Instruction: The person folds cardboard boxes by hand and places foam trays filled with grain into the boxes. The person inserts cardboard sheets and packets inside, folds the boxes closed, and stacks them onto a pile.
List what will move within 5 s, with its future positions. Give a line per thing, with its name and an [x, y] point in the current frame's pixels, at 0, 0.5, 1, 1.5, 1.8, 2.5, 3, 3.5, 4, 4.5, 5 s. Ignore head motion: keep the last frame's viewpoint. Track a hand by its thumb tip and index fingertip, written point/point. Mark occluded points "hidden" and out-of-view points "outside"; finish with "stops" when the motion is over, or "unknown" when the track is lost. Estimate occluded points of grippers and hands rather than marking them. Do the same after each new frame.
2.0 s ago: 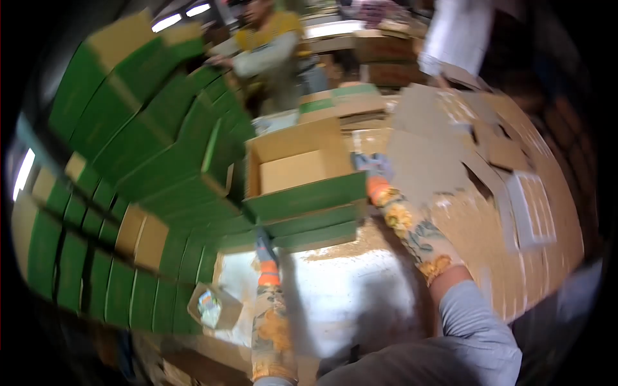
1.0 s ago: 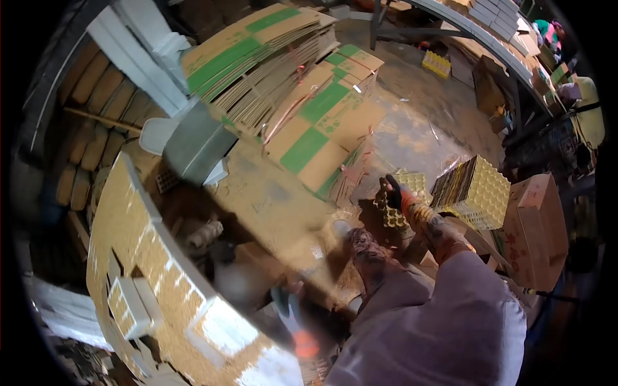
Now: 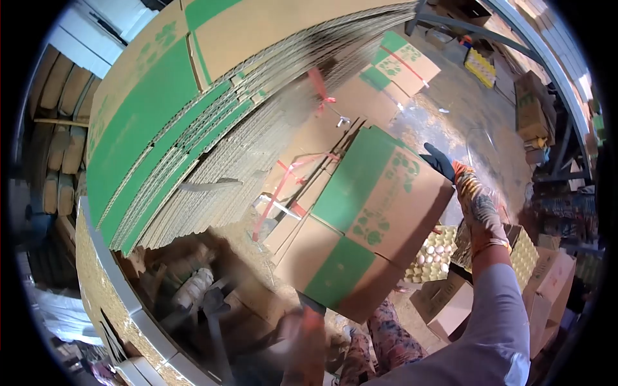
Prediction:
bundle of flattened green and brown boxes: [357, 224] [361, 254] [350, 265] outside outside outside hidden hidden outside outside hidden
red plastic strap: [290, 179] [320, 220] [317, 221] [267, 315] outside outside outside outside outside outside [74, 333]
left hand: [310, 272]/[307, 266] [308, 285]/[309, 282] [300, 298]/[304, 294] [277, 376]/[281, 367] outside outside outside outside outside outside outside
right hand: [433, 147]/[424, 152] [441, 201]/[434, 202] [440, 214]/[432, 215] [387, 319]/[374, 311] outside outside outside outside outside outside [130, 332]/[112, 323]

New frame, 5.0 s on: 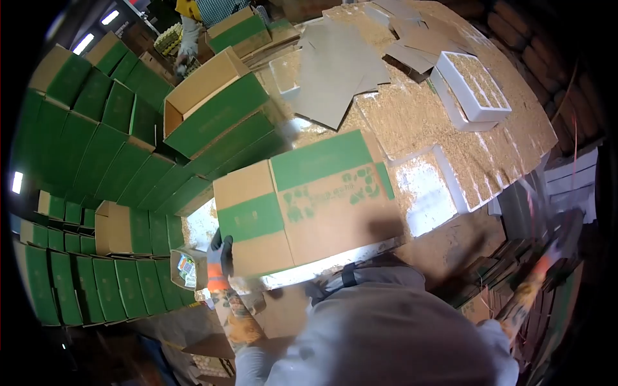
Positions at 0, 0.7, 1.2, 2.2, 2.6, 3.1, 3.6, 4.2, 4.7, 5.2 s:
bundle of flattened green and brown boxes: [307, 207] [344, 229] stops
green and brown cardboard box: [307, 205] [302, 207] [276, 211] [251, 195] [259, 193] [269, 192] [271, 197] [291, 189] [299, 207] [296, 189]
white foam tray of grain: [473, 85] [473, 85] [473, 85] [473, 85] [473, 85] [473, 85] [473, 85] [470, 83] [254, 130] [254, 190]
left hand: [230, 238]/[227, 228] [258, 249]/[228, 228] [226, 288]/[224, 256] [241, 231]/[240, 203] [228, 213]/[169, 182] [211, 243]/[206, 225] [215, 232]/[198, 201] [234, 217]/[212, 185] [233, 208]/[215, 185] [224, 201]/[223, 188]
right hand: [548, 236]/[557, 231] [379, 252]/[377, 223] [349, 216]/[326, 194] [305, 243]/[265, 197] [279, 159]/[262, 125] [342, 211]/[339, 146] [419, 93]/[427, 83] [457, 100]/[459, 78] [362, 208]/[307, 131] [296, 229]/[263, 208]

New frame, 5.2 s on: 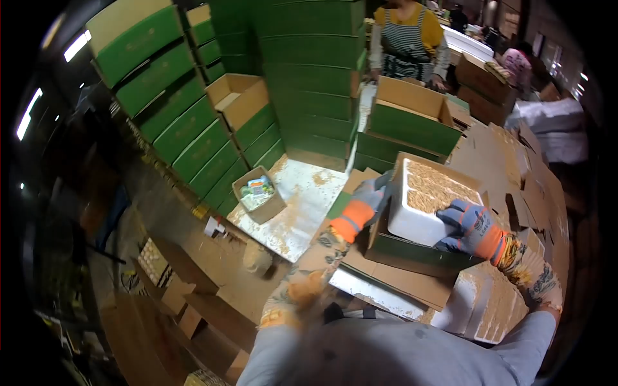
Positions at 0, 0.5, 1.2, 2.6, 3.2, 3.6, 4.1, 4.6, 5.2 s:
green and brown cardboard box: [423, 224] [430, 222] [430, 222] [428, 219] [440, 221] [432, 217] [492, 200] [485, 104] [404, 93]
white foam tray of grain: [435, 201] [423, 226] [437, 231] hidden hidden hidden hidden hidden hidden
plain cardboard sheet: [513, 182] [513, 182] [513, 182] [425, 216] [421, 223] hidden hidden hidden hidden
left hand: [390, 185]/[387, 176] [266, 183]/[258, 176] [259, 178]/[251, 175] [387, 193]/[382, 175] [379, 192]/[387, 186] [401, 217]/[386, 206] [442, 175]/[436, 164] [380, 134]/[372, 117] [369, 138]/[357, 128]
right hand: [443, 245]/[442, 216] [421, 257]/[415, 240] [513, 216]/[517, 206] [475, 230]/[469, 227] [455, 242]/[449, 213] [465, 247]/[462, 228] [500, 226]/[492, 211] [502, 151]/[501, 145] [436, 150]/[439, 152]

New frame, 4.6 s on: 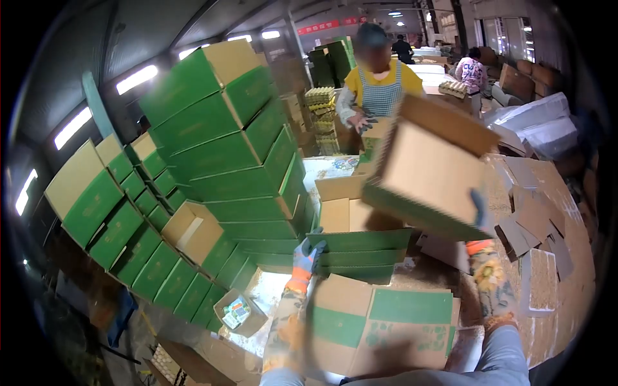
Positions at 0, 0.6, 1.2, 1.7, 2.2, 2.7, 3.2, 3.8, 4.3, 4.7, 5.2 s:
green and brown cardboard box: [433, 169] [343, 192] stops
green and brown cardboard box: [381, 326] [381, 326] [371, 338] [374, 350] [378, 351] [368, 335] [366, 350] [371, 330] [367, 325] [364, 325] [359, 328]
white foam tray of grain: [539, 282] [539, 282] [539, 282] [539, 282] [539, 282] [539, 282] [539, 282] [539, 282] [541, 282] [537, 278] [492, 269]
left hand: [326, 246]/[315, 228] [317, 252]/[306, 242] outside/[360, 360] [321, 369]/[335, 353] [318, 345]/[330, 307] [318, 333]/[330, 312] [326, 336]/[289, 300] [288, 329]/[299, 316] [308, 316]/[304, 282] [313, 314]/[312, 287] [319, 308]/[315, 286]
right hand: [470, 203]/[469, 194] [399, 230]/[405, 227] [378, 342]/[383, 322] [408, 352]/[409, 338] outside/[406, 370] [412, 346]/[399, 325] [402, 366]/[402, 328] [409, 370]/[433, 332] [547, 275]/[555, 271] [552, 278]/[553, 271] [536, 281]/[521, 262]

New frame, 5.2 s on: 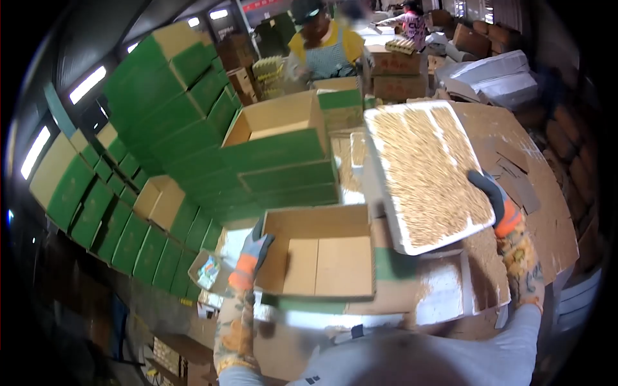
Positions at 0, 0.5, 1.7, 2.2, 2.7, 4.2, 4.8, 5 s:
green and brown cardboard box: [315, 256] [321, 297] [320, 256] [320, 256] [320, 256] [323, 256] [346, 241] [399, 195]
white foam tray of grain: [427, 176] [316, 251] [327, 262] [327, 262] [327, 262] hidden hidden hidden
plain cardboard sheet: [398, 178] [398, 178] [398, 178] [399, 173] [427, 174] [321, 263] hidden hidden
left hand: [271, 237]/[266, 219] [264, 236]/[265, 225] [236, 280]/[229, 272] [240, 266]/[236, 264] [212, 237]/[208, 229] [263, 253]/[266, 242] [298, 254]/[301, 235] [279, 194]/[289, 182]
right hand: [473, 176]/[454, 165] [332, 225]/[321, 210] [383, 213]/[386, 204] [400, 195]/[419, 173] [445, 175]/[457, 172] [388, 257]/[381, 234] [391, 246]/[382, 237] [436, 224]/[425, 218]

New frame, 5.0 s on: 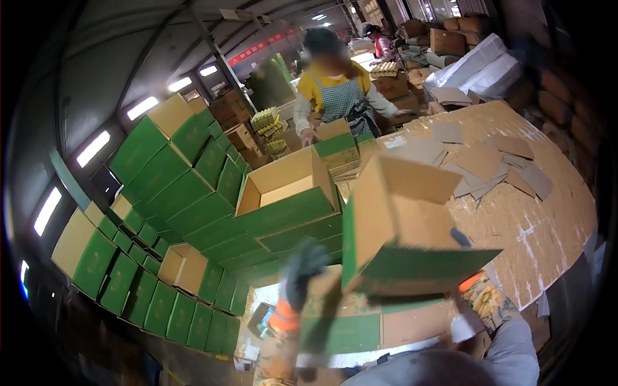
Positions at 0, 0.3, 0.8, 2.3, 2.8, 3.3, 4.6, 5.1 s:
bundle of flattened green and brown boxes: [377, 323] [377, 323] [377, 323] [377, 323] [377, 323] [377, 323] [379, 333] [360, 356]
green and brown cardboard box: [410, 230] [402, 132] [273, 176] [270, 170] stops
green and brown cardboard box: [377, 323] [377, 323] [377, 323] [340, 302] [340, 300] [363, 270] [378, 333] [360, 355]
left hand: [296, 257]/[303, 243] [245, 228]/[235, 221] [259, 239]/[241, 232] [305, 279]/[316, 279] [320, 306]/[316, 268] [325, 344]/[346, 325] [333, 374]/[342, 370] [372, 385]/[379, 381]
right hand: [451, 248]/[441, 244] [442, 162]/[436, 157] [318, 170]/[321, 158] [367, 292]/[346, 259] [404, 354]/[379, 321] [425, 334]/[405, 318] [444, 317]/[438, 310] [400, 303]/[400, 284]

